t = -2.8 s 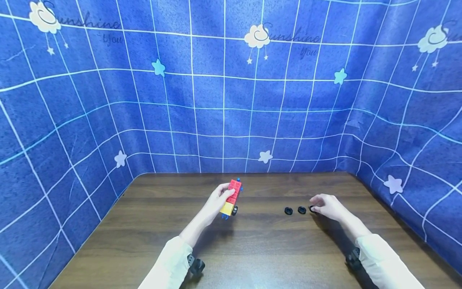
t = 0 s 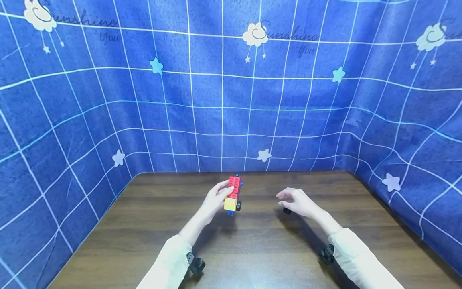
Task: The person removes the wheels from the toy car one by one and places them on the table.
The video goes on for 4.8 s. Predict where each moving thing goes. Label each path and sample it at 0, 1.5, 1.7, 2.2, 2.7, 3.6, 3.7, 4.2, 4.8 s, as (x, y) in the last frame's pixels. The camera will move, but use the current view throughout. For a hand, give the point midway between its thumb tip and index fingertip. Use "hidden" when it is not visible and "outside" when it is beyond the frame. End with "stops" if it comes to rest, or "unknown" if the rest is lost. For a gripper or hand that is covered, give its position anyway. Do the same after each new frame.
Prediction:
small black toy wheel: (239, 206) (241, 205) (243, 205) (245, 204) (246, 202) (240, 203) (239, 203) (240, 200) (240, 196)
right hand: (275, 201) (252, 200) (249, 200) (241, 203) (240, 206) (235, 207) (235, 208) (234, 203) (236, 202)

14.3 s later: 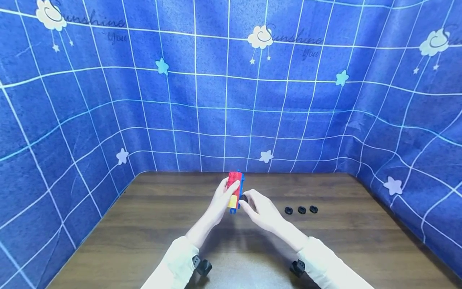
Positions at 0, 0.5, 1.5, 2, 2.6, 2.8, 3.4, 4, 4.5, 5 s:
small black toy wheel: (244, 199) (243, 204) (251, 204) (258, 203) (268, 202) (271, 201) (280, 198) (290, 197) (296, 197) (304, 197)
left hand: (233, 180) (234, 186) (231, 192) (231, 194) (236, 200) (236, 199) (234, 199) stops
right hand: (237, 201) (235, 205) (244, 205) (251, 204) (262, 202) (265, 201) (275, 199) (284, 197) (291, 197) (298, 197)

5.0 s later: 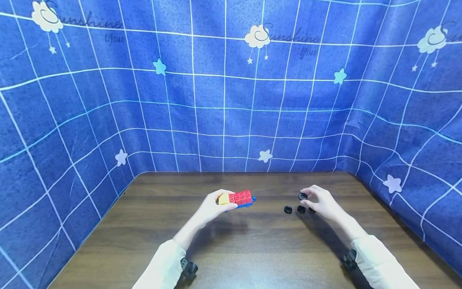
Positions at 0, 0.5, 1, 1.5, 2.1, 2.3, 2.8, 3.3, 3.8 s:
red, yellow and blue block toy car: (236, 199) (236, 201) (237, 203) (240, 206) (237, 208) (237, 210) (237, 210) (237, 216) (236, 217)
small black toy wheel: (303, 196) (308, 197) (316, 198) (321, 199) (324, 202) (324, 203) (324, 206) stops
left hand: (230, 200) (230, 201) (231, 203) (232, 206) (229, 207) (229, 208) (229, 211) (228, 214) (226, 214)
right hand: (297, 197) (302, 198) (310, 198) (315, 199) (317, 202) (318, 203) (319, 206) stops

